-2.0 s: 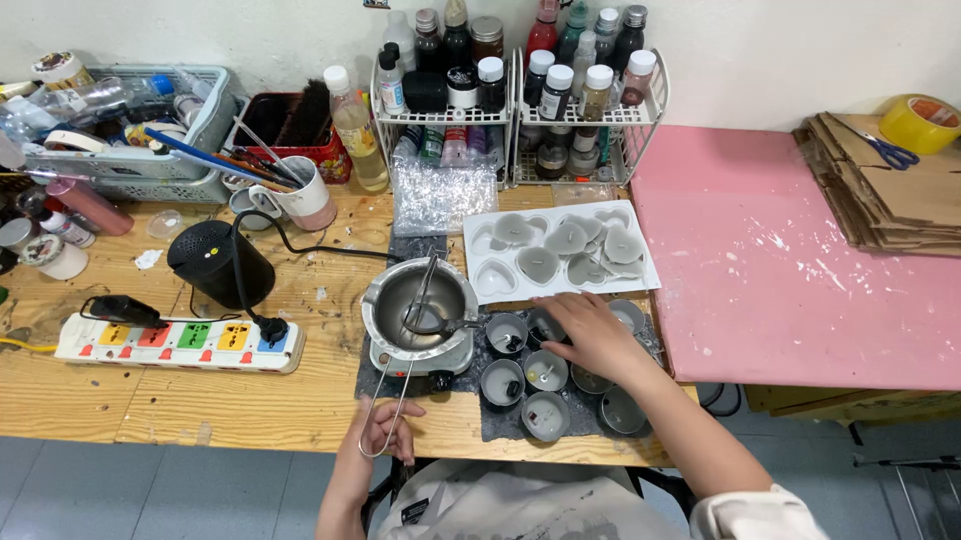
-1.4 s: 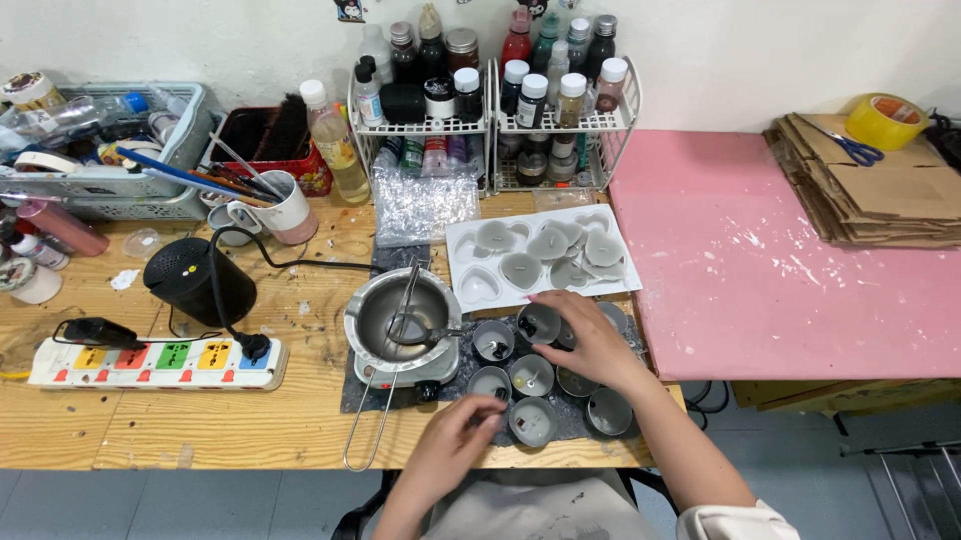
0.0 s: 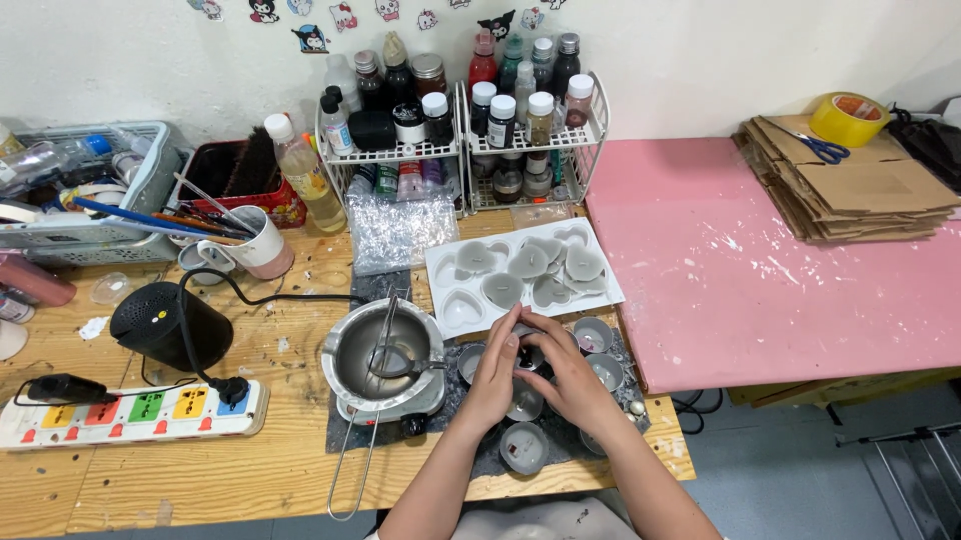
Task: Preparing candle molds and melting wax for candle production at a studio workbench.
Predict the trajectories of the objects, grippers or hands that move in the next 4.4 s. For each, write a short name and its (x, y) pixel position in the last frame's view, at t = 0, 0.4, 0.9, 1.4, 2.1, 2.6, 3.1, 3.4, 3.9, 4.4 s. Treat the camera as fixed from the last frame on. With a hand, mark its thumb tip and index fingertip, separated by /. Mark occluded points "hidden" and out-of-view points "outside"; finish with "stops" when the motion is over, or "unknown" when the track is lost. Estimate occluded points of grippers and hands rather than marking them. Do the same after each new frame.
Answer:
small black bow charm: (530, 357) (530, 346) (537, 345) (543, 345) (554, 343) (561, 342) (652, 330) (644, 332) hidden hidden
left hand: (512, 337)/(521, 306) (517, 329)/(523, 304) (540, 347)/(546, 327) (521, 334)/(529, 321) (542, 350)/(548, 331) (520, 335)/(525, 320) (511, 334)/(513, 318) (525, 340)/(521, 323) (550, 370)/(548, 342) (549, 365)/(546, 335)
right hand: (517, 377)/(522, 343) (529, 362)/(541, 331) (537, 364)/(546, 340) (553, 353)/(552, 334) (541, 366)/(550, 342) (567, 357)/(567, 339) (662, 338)/(672, 340) (649, 338)/(667, 333) (580, 341)/(594, 303) (584, 343)/(594, 305)

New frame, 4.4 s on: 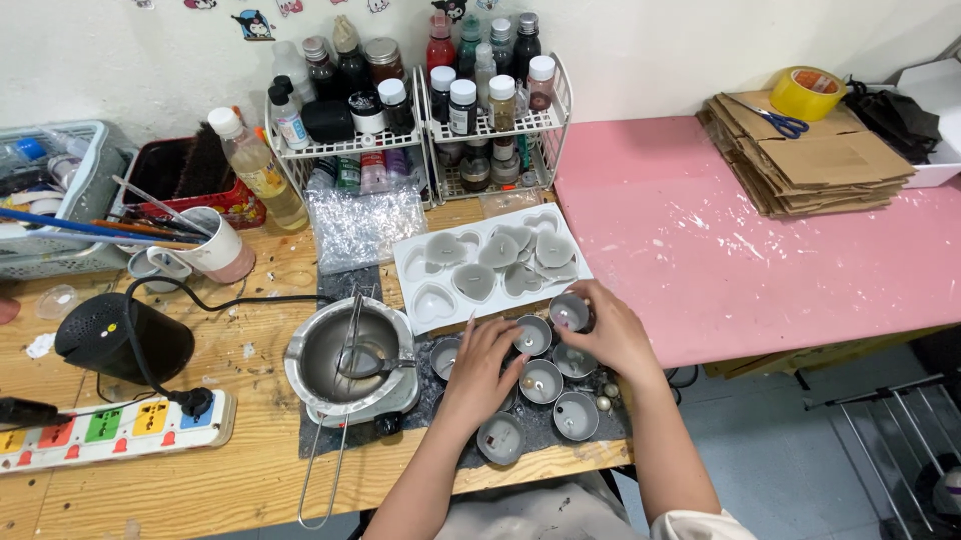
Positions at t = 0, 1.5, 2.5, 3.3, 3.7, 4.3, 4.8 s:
gray candle tin: (569, 312) (538, 319) (542, 322) (527, 319) (530, 322) (548, 326) (569, 314)
left hand: (525, 359)/(521, 329) (529, 343)/(535, 287) (525, 343)/(535, 288) (540, 345)/(521, 293) (544, 346)/(522, 295) (550, 355)/(542, 300) (532, 352)/(528, 317)
right hand: (559, 335)/(568, 296) (526, 333)/(533, 307) (529, 330)/(537, 308) (619, 291)/(625, 281) (627, 310)/(633, 301) (566, 318)/(563, 291) (581, 317)/(587, 298)

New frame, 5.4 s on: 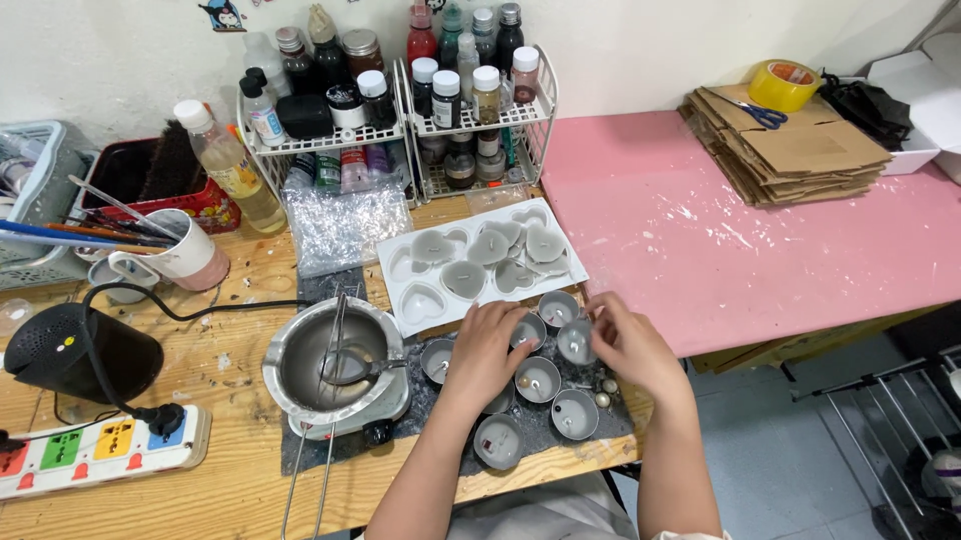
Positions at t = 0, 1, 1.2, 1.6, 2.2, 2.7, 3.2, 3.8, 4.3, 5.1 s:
gray candle tin: (577, 342) (529, 305) (528, 303) (516, 293) (578, 341) (573, 348) stops
gray candle tin: (538, 380) (538, 380) (538, 380) (538, 380) (538, 380) (538, 380) (544, 377) (540, 370) (542, 363) (550, 357)
left hand: (537, 348)/(525, 310) (529, 341)/(533, 281) (528, 333)/(535, 279) (534, 319)/(506, 268) (574, 370)/(574, 315) (567, 362)/(572, 327) (546, 409)/(541, 352) (545, 403)/(539, 348) (538, 401)/(541, 344) (539, 390)/(541, 331)
right hand: (589, 341)/(586, 315) (540, 312)/(539, 274) (540, 301)/(523, 282) (590, 276)/(576, 256) (620, 303)/(629, 283) (640, 295)/(647, 284) (595, 347)/(598, 318) (588, 346)/(597, 328) (533, 372)/(528, 321) (536, 358)/(545, 337)

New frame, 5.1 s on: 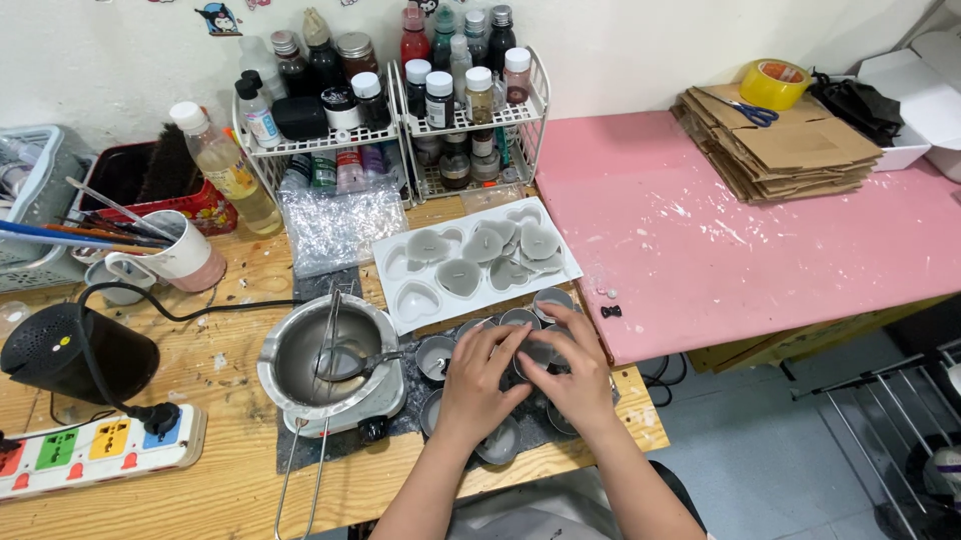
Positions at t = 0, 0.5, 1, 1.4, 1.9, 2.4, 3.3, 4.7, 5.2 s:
gray candle tin: (562, 417) (562, 417) (562, 417) (562, 417) (562, 417) (562, 417) (567, 402) (543, 359) (538, 361)
small gold bead: hidden hidden (578, 335) (630, 328) (626, 324) (619, 317) stops
left hand: (526, 387)/(527, 327) (527, 382)/(526, 324) (537, 391)/(531, 327) (538, 396)/(534, 336) (529, 394)/(527, 336) (526, 384)/(523, 347) (525, 418)/(519, 383) (551, 384)/(535, 340) (552, 393)/(526, 332)
right hand: (523, 355)/(532, 333) (528, 354)/(533, 333) (583, 346)/(584, 331) (635, 333)/(639, 312) (622, 334)/(628, 315) (627, 340)/(643, 313) (558, 430)/(573, 375) (582, 383)/(568, 352) (576, 379)/(561, 355)

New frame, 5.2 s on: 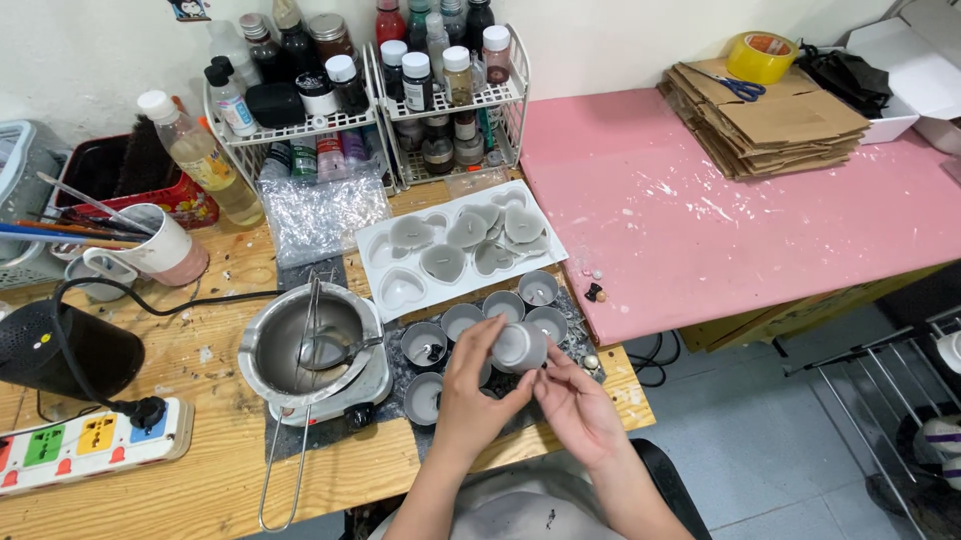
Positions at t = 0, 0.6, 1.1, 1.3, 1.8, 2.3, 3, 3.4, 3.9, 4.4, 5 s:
gray candle tin: (518, 347) (539, 374) (547, 389) (549, 382) (543, 391) stops
left hand: (531, 378)/(503, 318) (549, 400)/(541, 354) (547, 417)/(547, 368) (547, 412)/(545, 359) (542, 418)/(544, 356) (555, 354)/(533, 310) (536, 337)/(516, 298) (538, 339)/(518, 299) (538, 339)/(517, 299) (537, 340)/(517, 297) (543, 341)/(525, 291)
right hand: (560, 363)/(544, 340) (630, 306)/(626, 295) (647, 299)/(639, 294) (626, 334)/(640, 338) (601, 357)/(612, 356) (613, 307)/(623, 311) (590, 274)/(601, 272) (534, 303)/(536, 291) (533, 305)/(533, 294) (537, 294)/(538, 286) (532, 295)/(540, 280)

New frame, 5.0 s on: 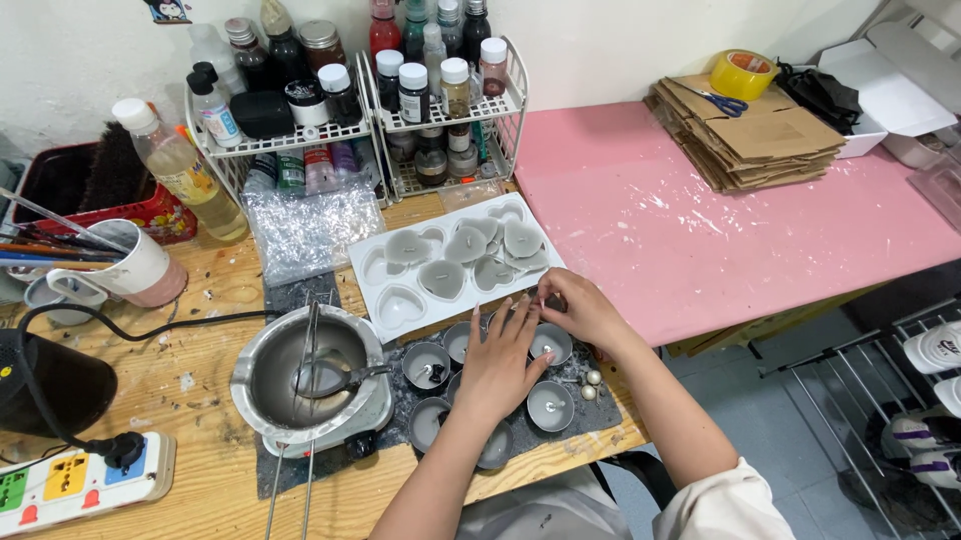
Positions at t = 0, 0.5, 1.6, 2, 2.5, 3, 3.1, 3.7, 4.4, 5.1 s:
left hand: (552, 355)/(532, 305) (542, 348)/(518, 307) (505, 425)/(499, 398) (490, 490)/(454, 424) (486, 479)/(459, 421) (487, 476)/(466, 425) (486, 477)/(465, 425) (492, 475)/(474, 422) (517, 471)/(501, 420) (480, 480)/(462, 439)
right hand: (537, 308)/(545, 293) (611, 280)/(632, 272) (571, 419)/(595, 391) (518, 446)/(528, 423) (478, 461)/(482, 441) (480, 462)/(485, 437) (482, 463)/(489, 438) (497, 444)/(503, 428) (509, 434)/(526, 423) (627, 343)/(653, 355)

